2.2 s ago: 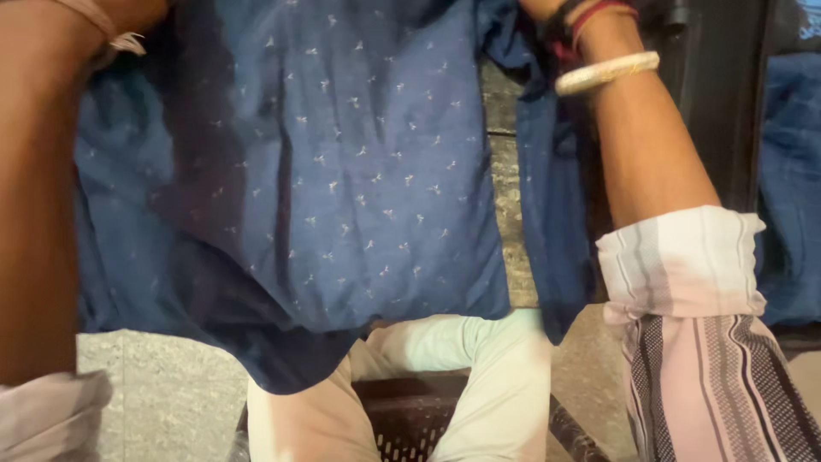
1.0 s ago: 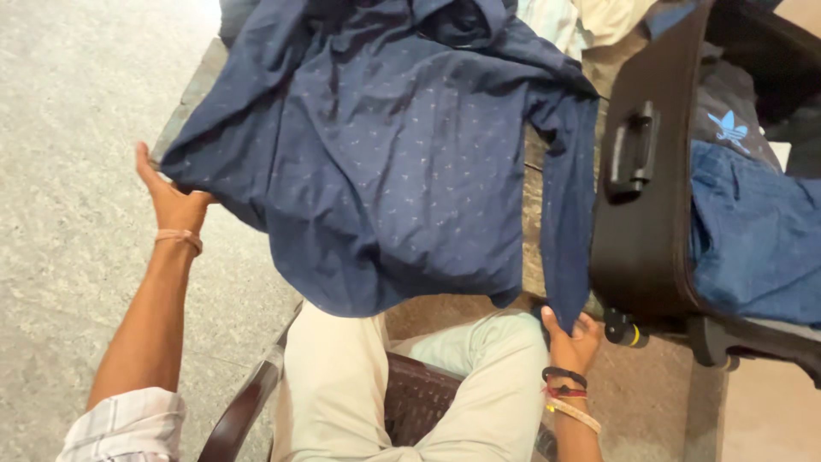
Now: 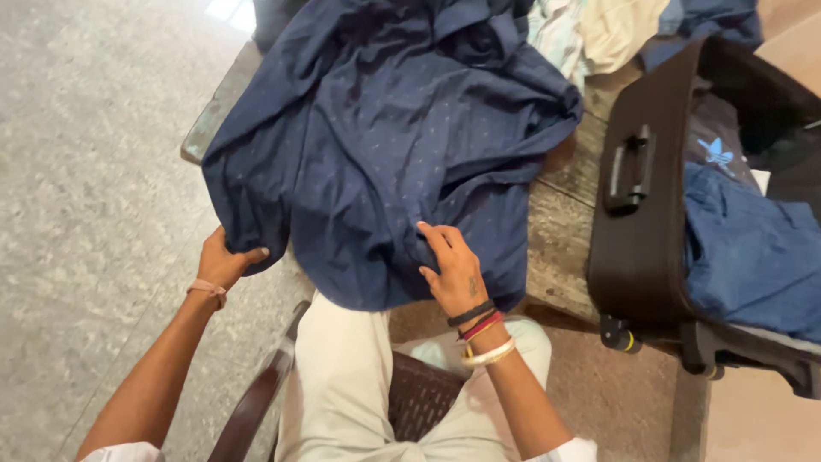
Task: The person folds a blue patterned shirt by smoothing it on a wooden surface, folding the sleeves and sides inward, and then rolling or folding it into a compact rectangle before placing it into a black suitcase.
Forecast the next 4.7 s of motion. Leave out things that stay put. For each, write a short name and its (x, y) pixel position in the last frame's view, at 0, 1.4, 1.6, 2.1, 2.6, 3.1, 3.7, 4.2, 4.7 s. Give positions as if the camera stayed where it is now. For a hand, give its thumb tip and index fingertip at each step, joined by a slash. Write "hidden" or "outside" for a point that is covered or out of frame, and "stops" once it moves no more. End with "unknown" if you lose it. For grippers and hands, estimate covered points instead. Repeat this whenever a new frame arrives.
navy blue patterned shirt: (391, 148) (426, 144) (426, 143) (417, 139) (391, 146) (412, 146) (404, 144) (401, 148) (408, 148)
left hand: (262, 254)/(251, 233) (398, 215)/(389, 181) (386, 205)/(374, 183) (453, 233)/(443, 189) (512, 188)/(509, 165) (458, 124)/(460, 122) (488, 88)/(471, 70) unknown
right hand: (419, 271)/(420, 225) (451, 274)/(467, 281) (459, 259)/(472, 244) (400, 279)/(417, 259) (450, 272)/(451, 255) (518, 121)/(523, 131) (495, 133)/(514, 130) (503, 134)/(513, 135) (507, 129)/(526, 125)

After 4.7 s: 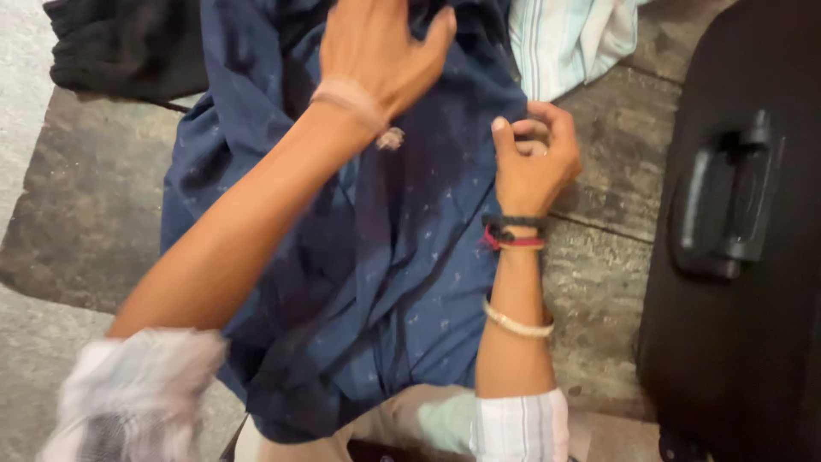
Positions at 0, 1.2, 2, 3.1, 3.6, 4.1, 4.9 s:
navy blue patterned shirt: (359, 180) (350, 201) (369, 209) (363, 201) (367, 214) (380, 196) (369, 194)
left hand: (437, 60)/(389, 35) (340, 281)/(340, 252) (355, 419)/(373, 385) (258, 72)/(196, 43) (394, 146)/(398, 132) (371, 16)/outside outside
right hand: (500, 119)/(530, 106) (488, 119)/(521, 98) (500, 125)/(536, 84) (397, 148)/(408, 128) (407, 139)/(412, 127) (363, 170)/(354, 123) (342, 178)/(344, 162)

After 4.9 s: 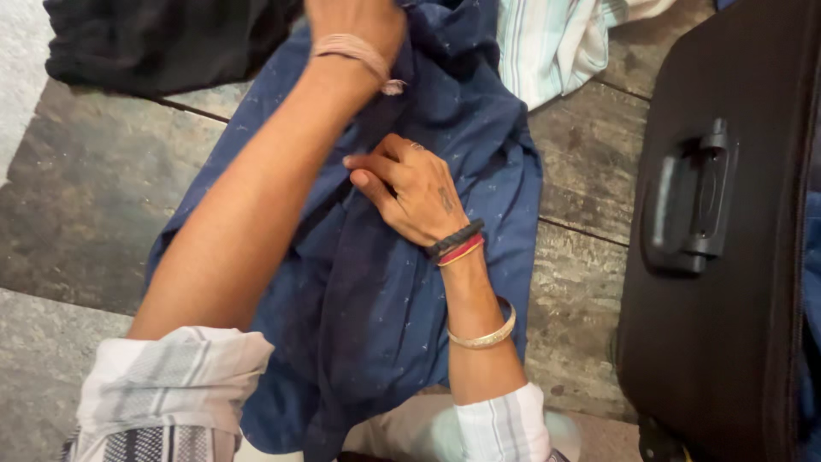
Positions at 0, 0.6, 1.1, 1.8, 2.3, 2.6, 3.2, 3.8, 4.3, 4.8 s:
navy blue patterned shirt: (372, 199) (383, 191) (380, 196) (374, 201) (381, 204) (388, 199) (381, 225) (385, 219) (380, 209) (376, 214)
right hand: (354, 175)/(355, 162) (353, 182)/(375, 176) (375, 164)/(384, 152) (377, 163)/(380, 159) (402, 133)/(430, 154) (419, 127)/(439, 154) (458, 242)/(460, 236) (381, 398)/(384, 365) (400, 347)/(426, 329) (362, 371)/(384, 324)

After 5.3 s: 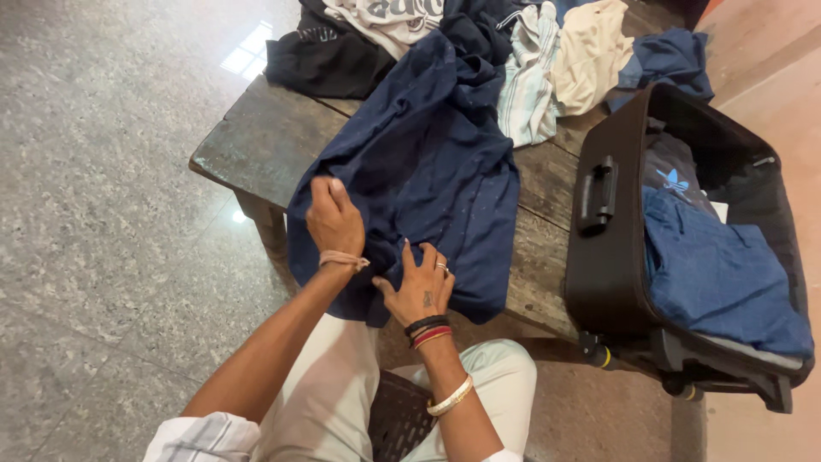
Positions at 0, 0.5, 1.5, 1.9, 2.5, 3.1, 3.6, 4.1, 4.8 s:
navy blue patterned shirt: (417, 180) (412, 170) (413, 184) (416, 179) (414, 171) (423, 180) (424, 190) (435, 178) (427, 182)
left hand: (337, 181)/(337, 187) (430, 256)/(429, 252) (390, 321)/(397, 304) (392, 309)/(392, 302) (326, 249)/(283, 229) (347, 291)/(324, 271) (350, 291)/(334, 242) (338, 246)/(345, 233) (383, 245)/(422, 228)
right hand: (376, 283)/(407, 243) (416, 279)/(423, 260) (427, 319)/(424, 313) (450, 311)/(458, 311) (450, 304)/(462, 306) (435, 310)/(446, 291) (444, 327)/(455, 300) (513, 298)/(502, 300) (464, 266)/(475, 244)

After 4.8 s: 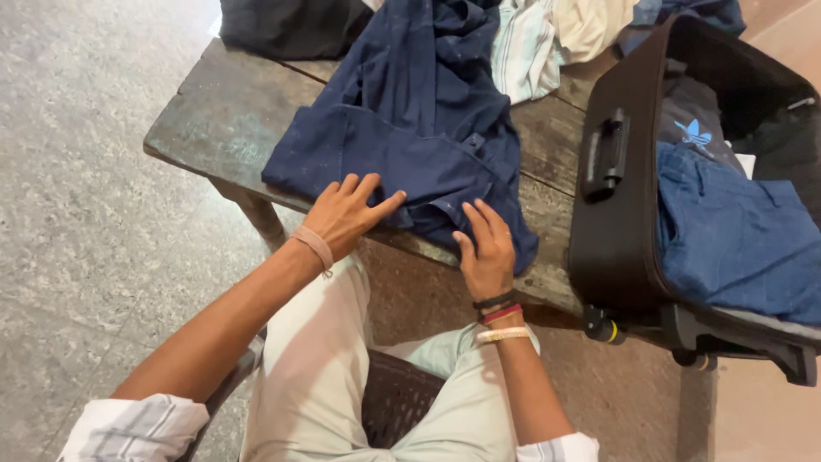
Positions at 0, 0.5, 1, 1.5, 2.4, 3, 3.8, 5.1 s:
navy blue patterned shirt: (410, 135) (411, 119) (405, 148) (406, 147) (405, 140) (405, 149) (403, 150) (415, 150)
left hand: (366, 210)/(407, 188) (358, 195)/(364, 192) (362, 251)/(397, 208) (374, 231)/(403, 203) (388, 162)/(395, 154) (446, 150)/(430, 137) (415, 125)/(421, 100) (363, 209)/(380, 170)
right hand: (457, 228)/(468, 204) (478, 203)/(479, 196) (469, 198)/(477, 192) (470, 214)/(472, 199) (467, 199)/(475, 173) (470, 155)/(470, 149) (474, 155)/(480, 143) (461, 251)/(461, 205)

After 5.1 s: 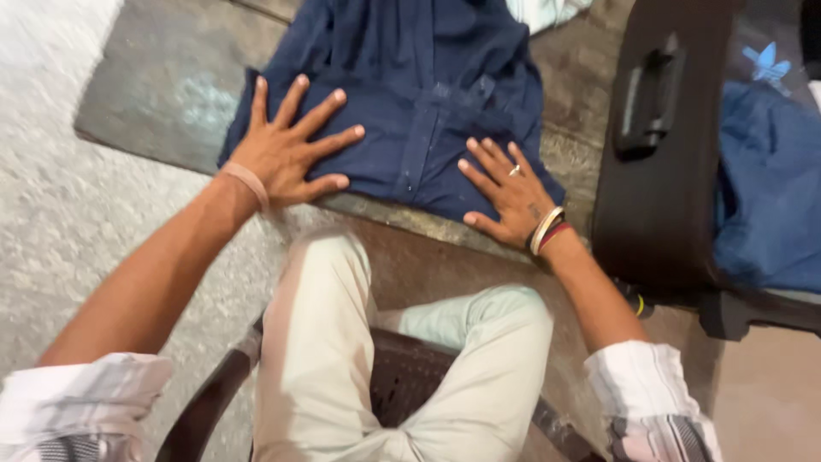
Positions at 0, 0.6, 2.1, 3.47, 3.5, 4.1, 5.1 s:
navy blue patterned shirt: (398, 103) (391, 71) (366, 60) (392, 77) (393, 77) (408, 150) (395, 88)
left hand: (345, 183)/(358, 131) (316, 171)/(354, 138) (268, 59)/outside (294, 142)/(327, 91) (293, 143)/(327, 92) (292, 189)/(316, 181) (343, 65)/(332, 9)
right hand: (464, 218)/(460, 163) (488, 197)/(481, 167) (520, 65)/(508, 43) (474, 168)/(476, 110) (476, 168)/(478, 107) (542, 220)/(521, 198) (444, 108)/(456, 52)

